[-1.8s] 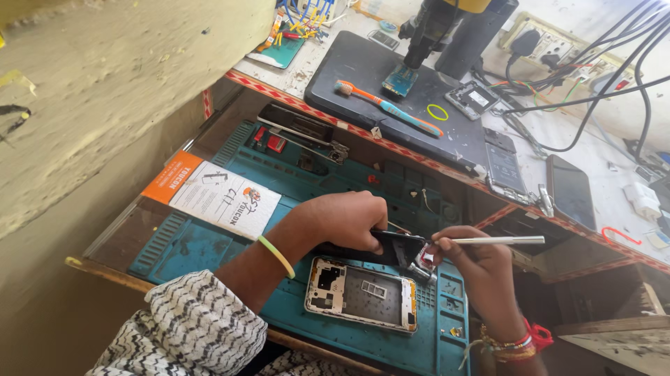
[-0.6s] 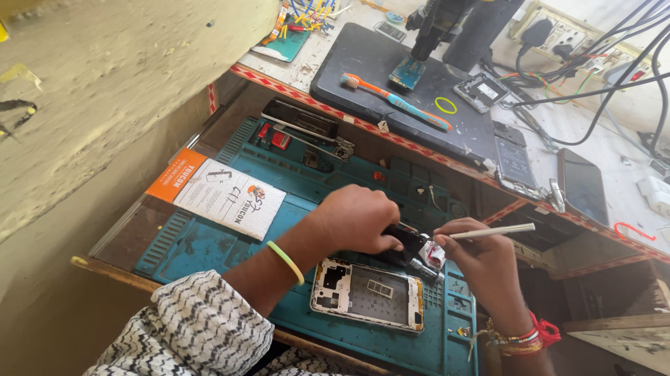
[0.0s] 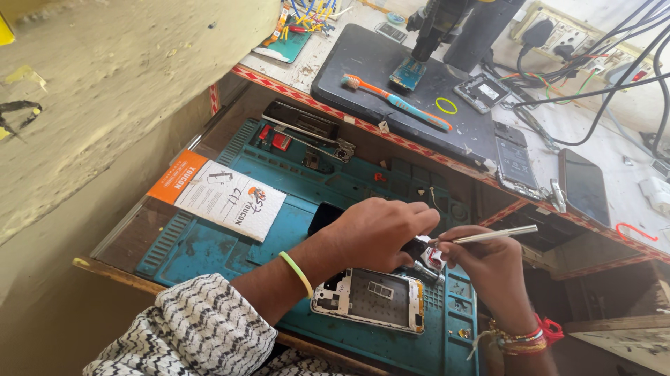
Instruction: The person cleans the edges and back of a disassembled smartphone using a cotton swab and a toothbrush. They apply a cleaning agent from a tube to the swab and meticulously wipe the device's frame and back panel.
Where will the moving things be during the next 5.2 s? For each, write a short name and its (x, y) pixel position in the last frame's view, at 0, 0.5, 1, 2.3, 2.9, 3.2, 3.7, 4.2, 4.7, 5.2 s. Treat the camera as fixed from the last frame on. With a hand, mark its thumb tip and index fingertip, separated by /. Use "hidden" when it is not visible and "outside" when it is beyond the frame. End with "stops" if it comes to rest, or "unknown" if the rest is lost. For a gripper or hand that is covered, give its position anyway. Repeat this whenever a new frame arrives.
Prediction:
silver craft knife: (486, 236) (491, 272) (489, 287) (481, 296) (494, 283) (488, 280) (476, 246) (477, 250) (473, 249) (472, 246)
left hand: (407, 266)/(418, 231) (409, 270)/(414, 239) (401, 281)/(415, 255) (407, 282)/(425, 253) (405, 282)/(424, 253) (405, 281)/(423, 253) (403, 278)/(422, 254) (405, 281)/(421, 253) (401, 282)/(423, 252) (398, 280)/(422, 254)
right hand: (442, 246)/(441, 239) (440, 265)/(445, 259) (440, 274)/(442, 269) (432, 278)/(437, 268) (450, 269)/(448, 263) (441, 268)/(440, 262) (437, 251)/(430, 255) (434, 254)/(429, 258) stops

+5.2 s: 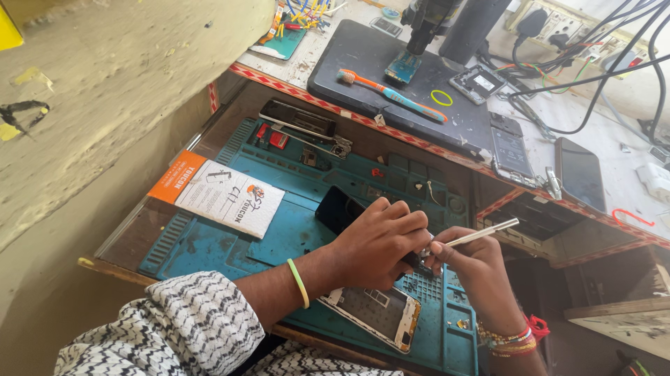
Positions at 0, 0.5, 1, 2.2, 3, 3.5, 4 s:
silver craft knife: (473, 236) (474, 243) (475, 243) (478, 260) (476, 240) (445, 221) (444, 230)
phone display panel with gold back: (342, 212) (344, 211) (343, 210) (342, 213) (384, 248) (386, 249) (373, 239)
left hand: (401, 271)/(424, 244) (404, 271)/(426, 245) (405, 273)/(425, 248) (407, 272)/(423, 246) (386, 275)/(388, 234) (384, 274)/(388, 235) (361, 213)/(340, 173)
right hand: (434, 244)/(429, 250) (434, 248)/(429, 253) (434, 246)/(429, 251) (434, 255)/(430, 253) (429, 250)/(427, 254) (405, 237)/(404, 236) (400, 238)/(404, 235)

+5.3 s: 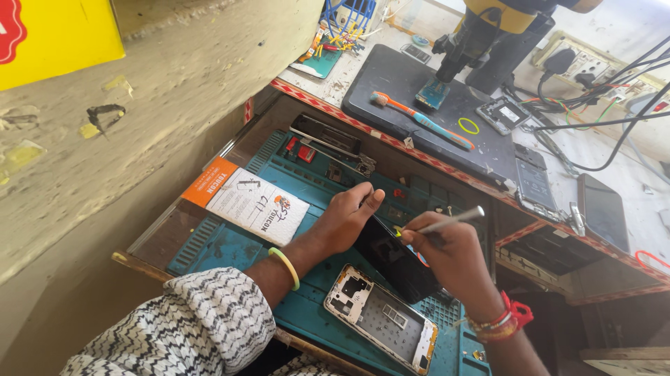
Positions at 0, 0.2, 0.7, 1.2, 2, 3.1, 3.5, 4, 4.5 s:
silver craft knife: (442, 223) (442, 225) (436, 210) (438, 216) (469, 253) (452, 271) (468, 246) (468, 236) (470, 233)
phone display panel with gold back: (389, 256) (387, 253) (387, 252) (386, 251) (396, 243) (393, 229) stops
left hand: (383, 191)/(365, 206) (378, 179)/(362, 188) (377, 189)/(354, 215) (375, 188)/(355, 214) (355, 161)/(361, 182) (401, 227)/(379, 186) (411, 240)/(381, 175) stops
right hand: (404, 235)/(406, 235) (403, 235)/(406, 236) (402, 226)/(402, 230) (399, 231)/(401, 235) (431, 239)/(426, 232) (416, 241)/(422, 234) (423, 233)/(423, 229) (426, 230)/(419, 229) (426, 228)/(420, 230)

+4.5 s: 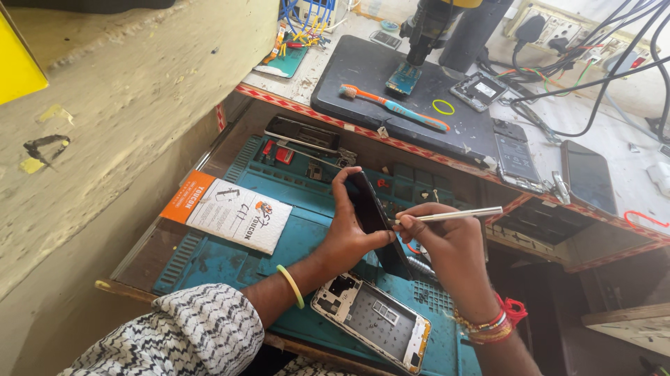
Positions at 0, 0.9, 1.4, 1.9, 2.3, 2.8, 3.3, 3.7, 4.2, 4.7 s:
silver craft knife: (448, 216) (445, 219) (439, 201) (447, 219) (426, 211) (428, 196) (399, 215) hidden hidden hidden
phone display panel with gold back: (375, 223) (376, 221) (375, 223) (374, 225) (371, 223) (373, 229) (357, 219) (361, 221) (358, 218) (352, 220)
grey metal phone midframe: hidden hidden hidden hidden hidden (380, 230) (363, 214) (367, 215) (367, 215) (374, 214)
left hand: (392, 233)/(359, 168) (392, 230)/(359, 166) (388, 233)/(361, 168) (389, 235)/(359, 171) (395, 237)/(359, 174) (379, 230)/(357, 176) (354, 206)/(331, 170) (364, 215)/(345, 164) (356, 220)/(351, 156) (350, 219)/(353, 154)
right hand: (403, 216)/(399, 219) (396, 213)/(398, 210) (394, 207)/(391, 207) (394, 208)/(398, 204) (378, 204)/(382, 197) (380, 198)/(377, 197) (403, 232)/(416, 249) (387, 240)/(385, 223) (379, 246)/(380, 228) (397, 237)/(396, 221)

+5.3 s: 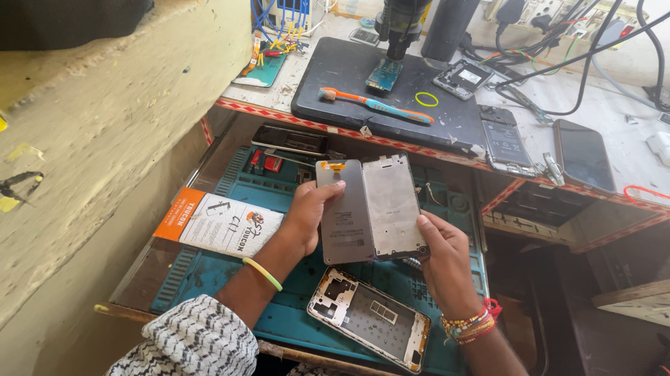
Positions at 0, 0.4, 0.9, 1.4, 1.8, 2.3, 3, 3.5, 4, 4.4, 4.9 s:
silver craft knife: hidden hidden hidden hidden hidden (367, 231) (367, 231) (374, 236) (382, 240) (376, 240) (369, 245)
phone display panel with gold back: (344, 212) (344, 211) (342, 229) (339, 225) (345, 231) (325, 217) (304, 212) (259, 213) stops
grey metal phone midframe: (394, 207) (393, 205) (384, 228) (390, 223) (395, 233) (423, 232) (412, 230) (381, 225) (334, 195) (332, 194) (327, 191)
left hand: (339, 183)/(345, 186) (334, 179)/(342, 178) (341, 189)/(355, 190) (343, 187)/(351, 188) (348, 193)/(352, 192) (324, 179)/(329, 178) (316, 165)/(301, 159) (374, 171)/(419, 185) (288, 145)/(327, 142) (283, 145)/(324, 140) (279, 142)/(314, 135)
right hand: (423, 218)/(403, 210) (424, 221)/(404, 210) (402, 230)/(381, 225) (406, 227)/(391, 220) (409, 226)/(395, 220) (436, 215)/(419, 215) (420, 230)/(412, 212) (414, 229)/(390, 227) (384, 250)/(388, 233) (378, 252)/(383, 229) (373, 252)/(372, 246)

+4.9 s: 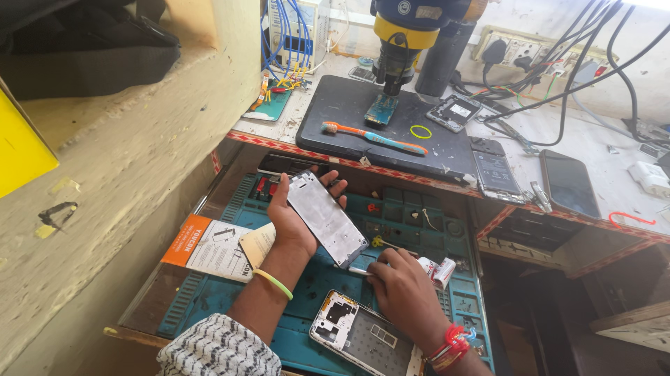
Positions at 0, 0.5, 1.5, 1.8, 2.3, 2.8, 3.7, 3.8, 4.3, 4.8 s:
silver craft knife: (366, 273) (444, 272) (411, 312) (411, 313) (443, 309) (453, 328) (461, 323) (507, 314) (552, 155) (431, 328)
grey metal phone midframe: (327, 219) (347, 236) (346, 243) (346, 243) (361, 253) (368, 258) (371, 264) stops
left hand: (281, 172)/(314, 166) (322, 189)/(335, 180) (329, 196)/(340, 188) (331, 200)/(340, 190) (336, 202)/(349, 202) (352, 225)/(347, 206) (352, 227)/(349, 202) (353, 226)/(349, 202) (350, 228)/(347, 205) (354, 229)/(352, 207)
right hand: (370, 279)/(370, 273) (426, 264)/(427, 261) (405, 309)/(400, 295) (404, 311)/(399, 292) (434, 308)/(430, 288) (437, 318)/(433, 308) (445, 326)/(445, 319) (483, 310)/(484, 306) (528, 164)/(537, 161) (409, 350)/(418, 348)

